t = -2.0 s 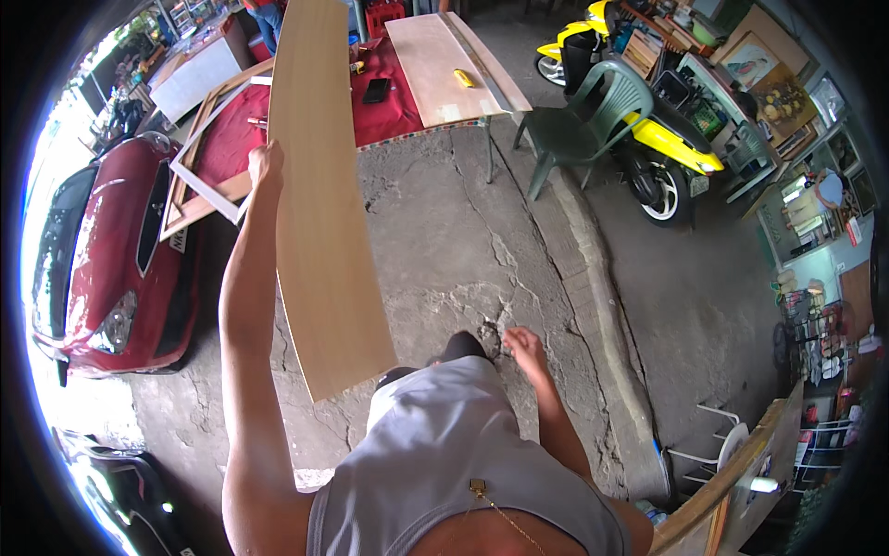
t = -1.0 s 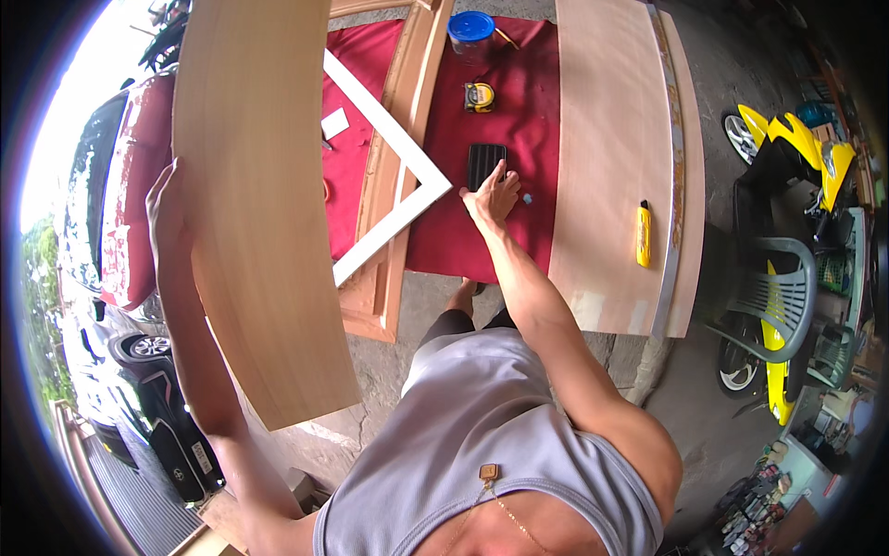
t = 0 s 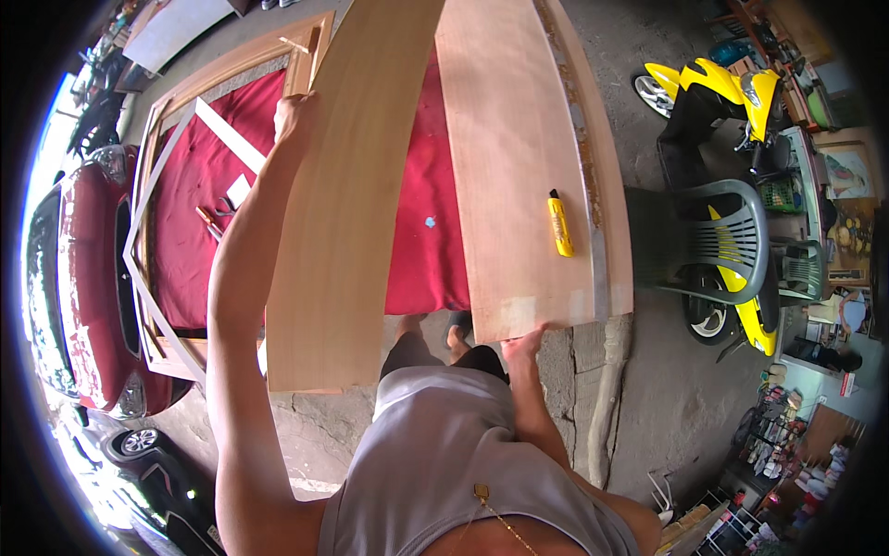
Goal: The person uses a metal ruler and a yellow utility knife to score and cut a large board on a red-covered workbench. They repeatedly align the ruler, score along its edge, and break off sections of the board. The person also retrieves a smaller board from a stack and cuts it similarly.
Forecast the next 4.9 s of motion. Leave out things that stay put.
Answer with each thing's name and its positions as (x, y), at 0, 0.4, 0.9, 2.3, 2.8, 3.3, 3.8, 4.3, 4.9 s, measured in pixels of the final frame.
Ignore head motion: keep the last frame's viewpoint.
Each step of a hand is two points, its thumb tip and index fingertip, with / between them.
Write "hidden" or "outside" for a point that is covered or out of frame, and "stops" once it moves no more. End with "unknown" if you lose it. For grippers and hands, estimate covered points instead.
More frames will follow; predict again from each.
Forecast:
narrow light plywood board: (347, 174) (378, 164) (413, 166) (435, 192) (440, 163) stops
wide pinkish plywood sheet: (521, 146) (524, 151) (522, 150) (531, 163) stops
yellow utility knife: (560, 224) (560, 224) (560, 224) (560, 224) (555, 211) (489, 140) (464, 105) stops
left hand: (312, 97)/(308, 105) (326, 111)/(324, 118) (374, 130)/(372, 138) (434, 151)/(416, 147) (436, 98)/(425, 86) (473, 49)/(475, 38) stops
right hand: (551, 320)/(528, 309) (550, 317)/(526, 301) (551, 319)/(529, 304) (520, 332)/(513, 356) (552, 226)/(564, 206) (489, 131)/(491, 138) (458, 97)/(467, 105) (456, 95)/(469, 91) (455, 96)/(466, 93)

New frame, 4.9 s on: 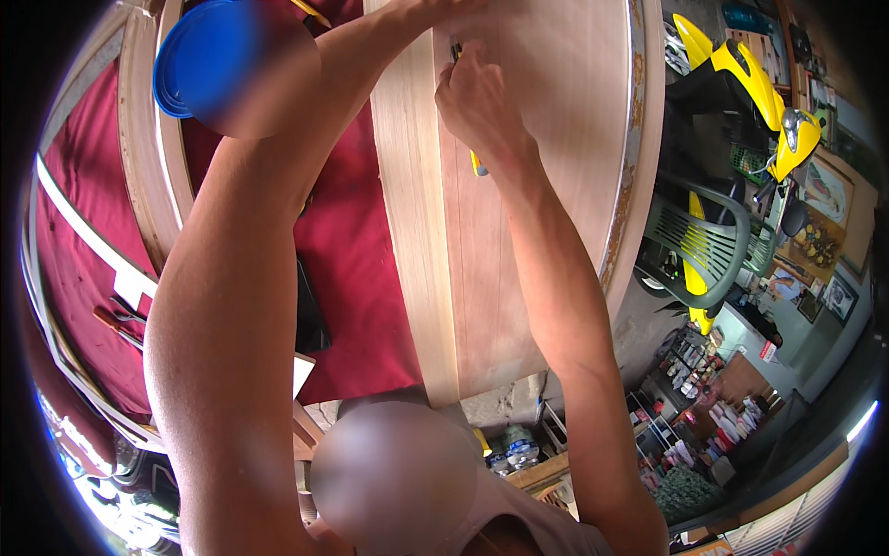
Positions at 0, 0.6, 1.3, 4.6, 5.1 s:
yellow utility knife: (469, 111) (484, 143) (488, 213) (478, 442) (516, 348)
right hand: (448, 77)/(467, 66) (466, 88)/(471, 64) (455, 141)/(474, 132) (467, 428)/(477, 415) (503, 343)/(513, 334)

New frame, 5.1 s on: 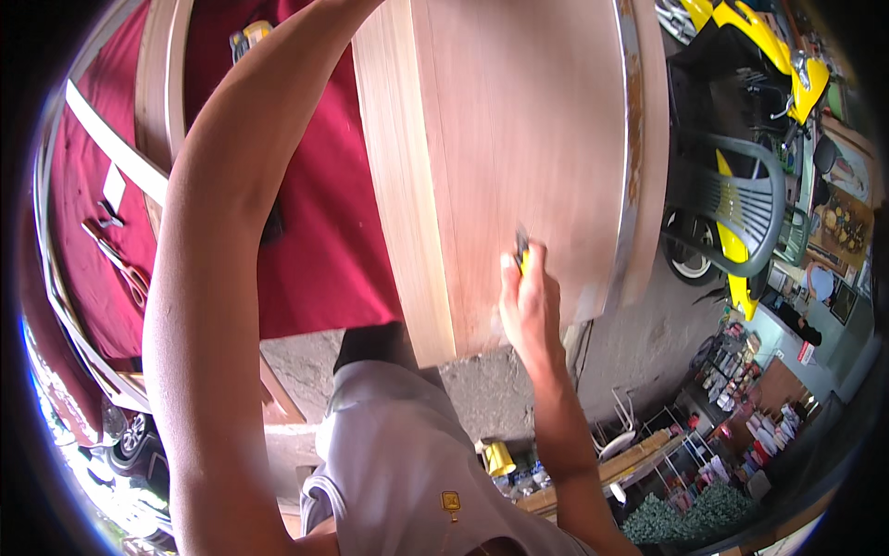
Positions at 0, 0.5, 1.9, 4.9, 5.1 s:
yellow utility knife: (524, 261) (449, 22) (460, 20) (499, 420) (507, 347)
right hand: (506, 258)/(520, 248) outside outside (493, 419)/(502, 415) (492, 345)/(503, 340)

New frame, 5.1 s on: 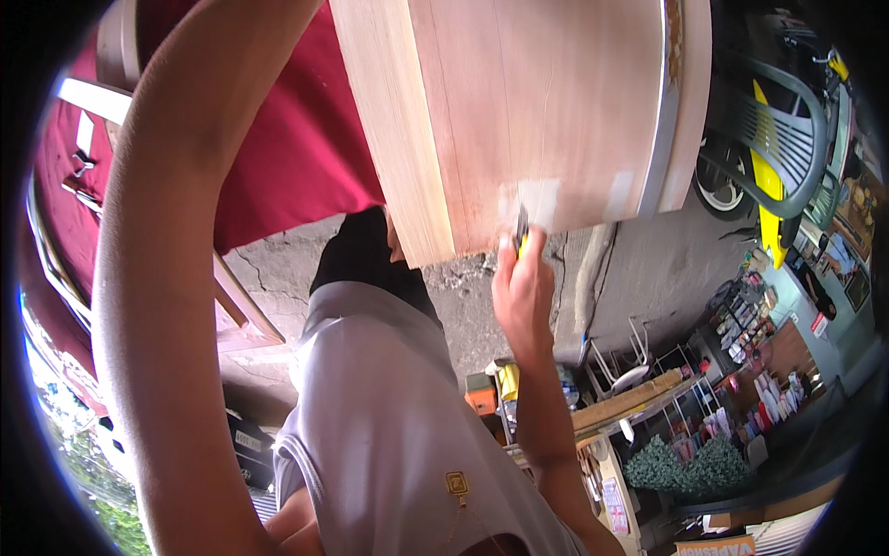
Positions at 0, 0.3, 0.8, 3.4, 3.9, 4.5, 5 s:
yellow utility knife: (522, 246) (458, 29) (440, 3) (492, 231) (477, 220) (474, 237) (475, 251)
right hand: (504, 242)/(518, 237) (443, 34)/(463, 26) (428, 10)/(445, 4) (477, 236)/(491, 229) (470, 225)/(482, 215) (468, 249)/(481, 244) (467, 268)/(481, 259)

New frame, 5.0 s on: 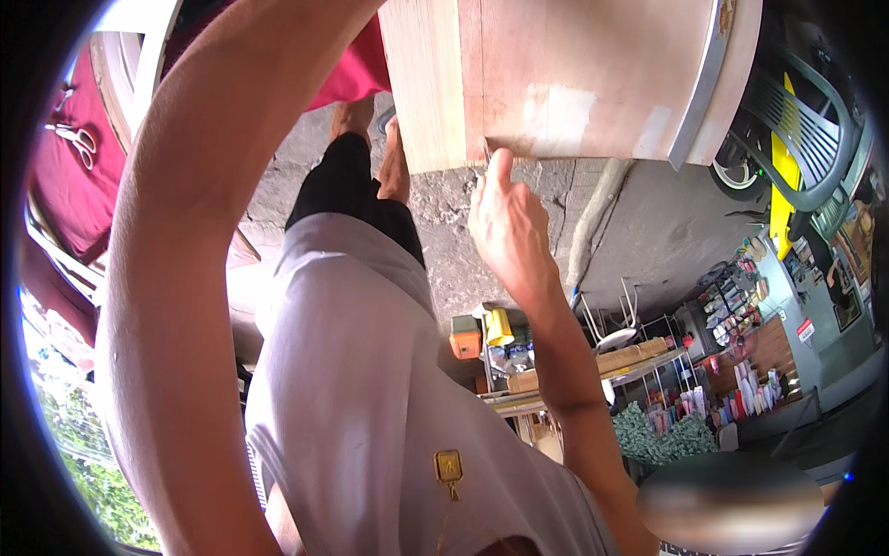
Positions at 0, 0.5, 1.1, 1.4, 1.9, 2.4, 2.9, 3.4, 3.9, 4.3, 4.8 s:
yellow utility knife: (490, 164) (481, 169) (540, 239) (524, 178) (531, 167) (630, 203) (704, 187) (780, 114) hidden hidden hidden
right hand: (479, 182)/(496, 174) (473, 192)/(490, 178) (525, 233)/(540, 231) (504, 155)/(530, 156) (514, 142)/(536, 144) (626, 192)/(628, 191) (708, 170)/(711, 173) (776, 91)/(779, 89) unknown

